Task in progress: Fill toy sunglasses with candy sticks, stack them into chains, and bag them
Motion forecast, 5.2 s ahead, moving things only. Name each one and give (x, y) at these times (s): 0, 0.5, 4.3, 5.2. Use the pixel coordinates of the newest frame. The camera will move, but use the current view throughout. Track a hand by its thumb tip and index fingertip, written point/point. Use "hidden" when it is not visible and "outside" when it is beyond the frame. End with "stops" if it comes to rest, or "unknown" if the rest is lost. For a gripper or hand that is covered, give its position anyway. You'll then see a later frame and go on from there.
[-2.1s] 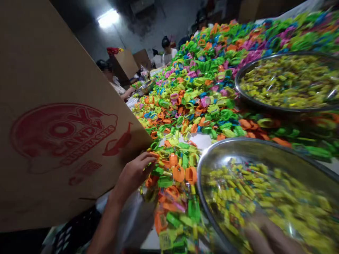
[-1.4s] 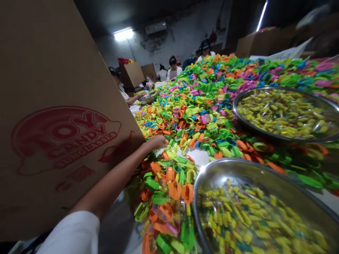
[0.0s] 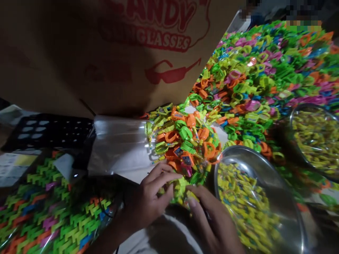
yellow candy stick: (193, 198) (186, 193) hidden hidden
yellow-green toy sunglasses piece: hidden hidden (247, 182) (251, 244)
yellow candy stick: hidden hidden (258, 212) (267, 251)
left hand: (171, 183)/(183, 180) (175, 186)/(186, 181) (256, 191)/(243, 184) outside
right hand: (188, 200)/(179, 188) (183, 198)/(175, 188) (250, 218)/(246, 197) outside/(247, 250)

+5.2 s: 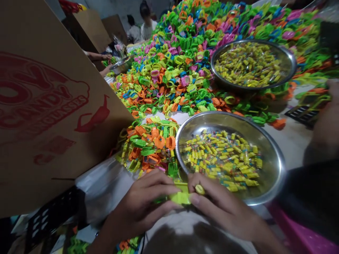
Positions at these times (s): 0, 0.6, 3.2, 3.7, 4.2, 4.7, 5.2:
yellow-green toy sunglasses piece: (181, 194) (181, 203) hidden hidden hidden hidden hidden
yellow candy stick: (200, 190) (196, 197) hidden hidden hidden hidden hidden
yellow-green toy sunglasses piece: hidden hidden hidden (169, 105) (184, 147) (173, 162) (158, 150)
candy stick with red end: hidden hidden hidden hidden (203, 139) (191, 158) (180, 166)
left hand: (176, 204)/(185, 199) (182, 210)/(182, 220) (161, 113)/(162, 113) (168, 108)/(166, 109) (178, 146)/(185, 140) (170, 170)/(172, 166) (153, 156)/(160, 158)
right hand: (189, 196)/(190, 200) (185, 206)/(190, 207) unknown

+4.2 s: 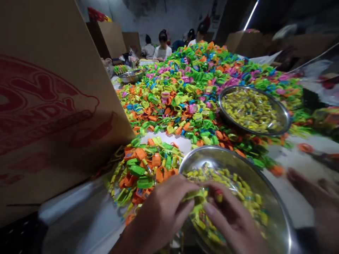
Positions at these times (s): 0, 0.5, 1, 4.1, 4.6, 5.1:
yellow-green toy sunglasses piece: (197, 200) (184, 222) (171, 208) hidden hidden hidden
candy stick with red end: (218, 194) (209, 225) (197, 238) hidden hidden hidden
left hand: (191, 198)/(201, 195) (180, 236)/(181, 226) (167, 223)/(170, 216) (144, 154)/(149, 154) unknown
right hand: (203, 203)/(196, 190) (192, 225)/(185, 214) outside/(183, 227) unknown

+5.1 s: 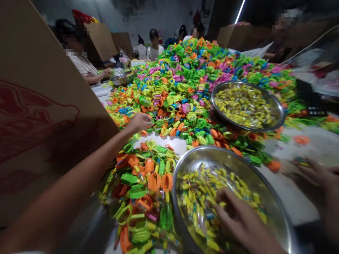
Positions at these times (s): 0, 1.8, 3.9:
left hand: (155, 123)/(151, 123) (125, 252)/(135, 246) (184, 204)/(177, 191)

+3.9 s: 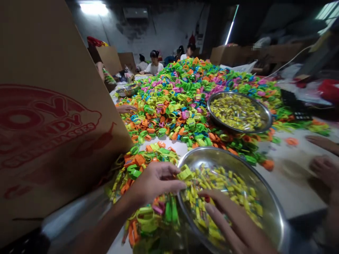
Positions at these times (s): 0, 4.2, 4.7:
yellow candy stick: hidden (178, 220) (170, 218)
left hand: (187, 185)/(180, 179) (154, 214)/(157, 215) (156, 218)/(157, 218)
right hand: (208, 210)/(197, 196) (176, 225)/(169, 225) (168, 218)/(162, 218)

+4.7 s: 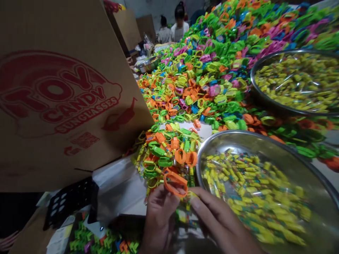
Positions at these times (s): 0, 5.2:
left hand: (177, 194)/(177, 193) (191, 158)/(187, 161)

